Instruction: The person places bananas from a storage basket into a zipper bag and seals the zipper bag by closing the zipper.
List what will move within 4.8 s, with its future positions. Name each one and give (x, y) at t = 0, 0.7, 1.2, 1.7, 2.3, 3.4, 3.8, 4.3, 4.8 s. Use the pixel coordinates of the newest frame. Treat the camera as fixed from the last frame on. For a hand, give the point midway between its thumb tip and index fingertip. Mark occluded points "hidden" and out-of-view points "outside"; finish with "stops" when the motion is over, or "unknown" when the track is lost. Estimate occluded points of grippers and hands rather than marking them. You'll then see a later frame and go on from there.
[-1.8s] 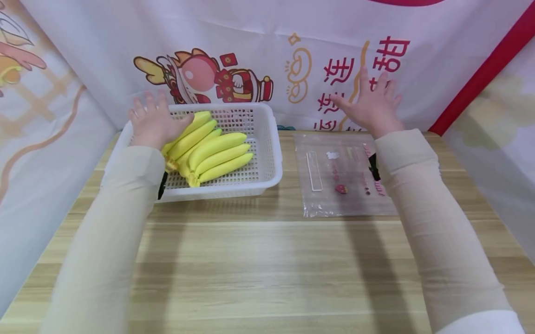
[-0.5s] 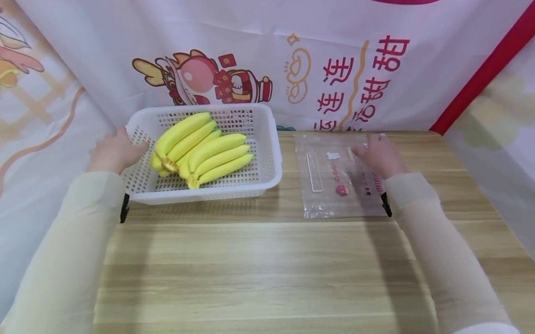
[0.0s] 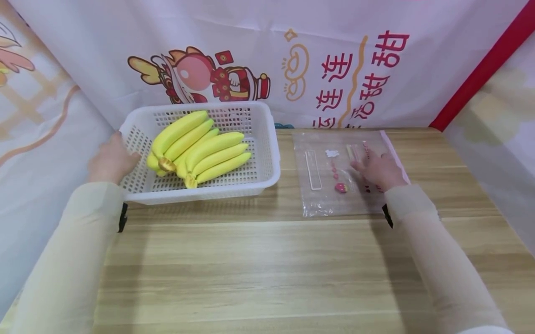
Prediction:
clear zipper bag with pink seal: (349, 173) (350, 173) (350, 173) (351, 175) (355, 179) (354, 178) (356, 180) (358, 181) (358, 184)
right hand: (353, 153) (350, 163) (351, 164) (351, 166) (353, 169) (366, 175) (367, 173) stops

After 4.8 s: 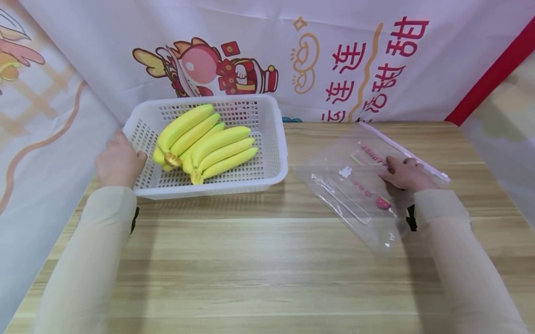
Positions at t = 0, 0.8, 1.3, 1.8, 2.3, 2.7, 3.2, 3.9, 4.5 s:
clear zipper bag with pink seal: (369, 181) (374, 188) (374, 189) (375, 191) (375, 191) (377, 192) (378, 192) (375, 191) (373, 191)
right hand: (377, 166) (370, 160) (368, 164) (366, 166) (371, 165) (373, 165) (369, 165) (366, 166) (361, 166)

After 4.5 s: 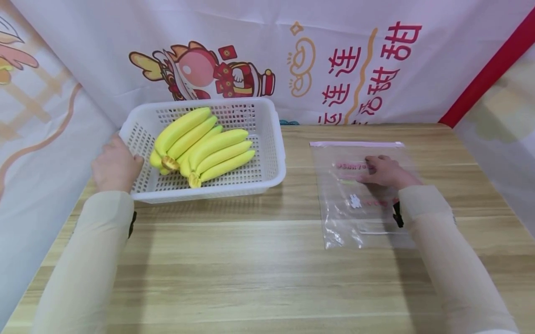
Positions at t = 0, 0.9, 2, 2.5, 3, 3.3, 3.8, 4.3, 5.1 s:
clear zipper bag with pink seal: (369, 192) (368, 193) (371, 192) (371, 191) (371, 188) (371, 188) (371, 188) (371, 187) (373, 182)
right hand: (357, 168) (364, 164) (362, 168) (357, 165) (353, 164) (352, 163) (349, 165) (349, 165) (341, 167)

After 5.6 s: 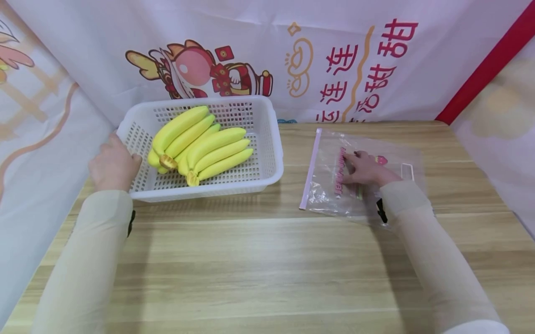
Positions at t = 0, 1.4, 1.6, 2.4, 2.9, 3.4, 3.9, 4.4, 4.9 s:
clear zipper bag with pink seal: (366, 178) (368, 174) (367, 174) (371, 164) (376, 163) (377, 158) (380, 157) (383, 156) (384, 154)
right hand: (337, 166) (299, 170) (298, 171) (308, 169) (317, 162) (325, 153) (339, 154) (345, 144) unknown

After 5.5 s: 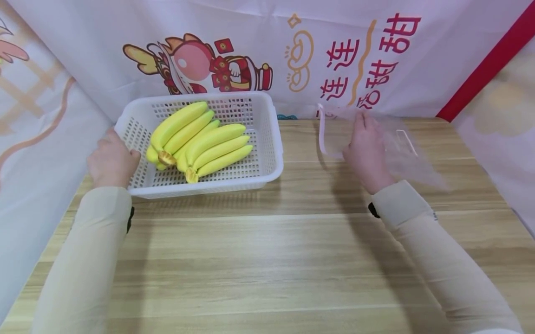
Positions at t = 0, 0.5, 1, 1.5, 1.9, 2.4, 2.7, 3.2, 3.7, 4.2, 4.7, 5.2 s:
yellow banana bunch: (217, 149) (217, 149) (217, 149) (217, 149) (217, 149) (217, 149) (217, 149) (218, 150) (219, 150) (220, 147) (219, 136) (227, 124)
left hand: (119, 142) (119, 142) (119, 142) (121, 134) (157, 115) (200, 141) (200, 145) (201, 144) (196, 148) (196, 143) (193, 137) (200, 128)
right hand: (352, 126) (352, 126) (346, 129) (345, 131) (344, 132) (343, 133) (342, 134) (343, 134) (344, 134) (346, 135) stops

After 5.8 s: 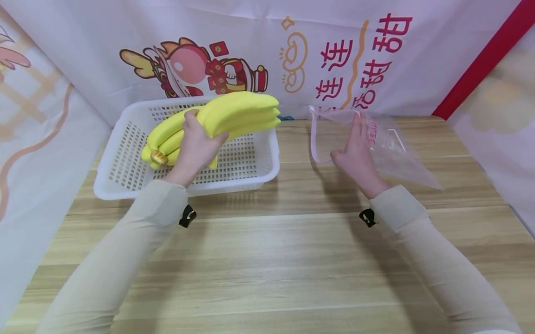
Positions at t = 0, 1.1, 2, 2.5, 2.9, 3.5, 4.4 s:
clear zipper bag with pink seal: (377, 148) (372, 145) (368, 140) (367, 140) (365, 138) (366, 137) (360, 136)
yellow banana bunch: (236, 115) (286, 112) (301, 114) (300, 118) (296, 116) (303, 119) (305, 124)
left hand: (208, 121) (256, 116) (272, 115) (270, 118) (268, 114) (281, 116) (277, 109)
right hand: (342, 132) (337, 124) (332, 119) (331, 118) (325, 118) (323, 113) (321, 115)

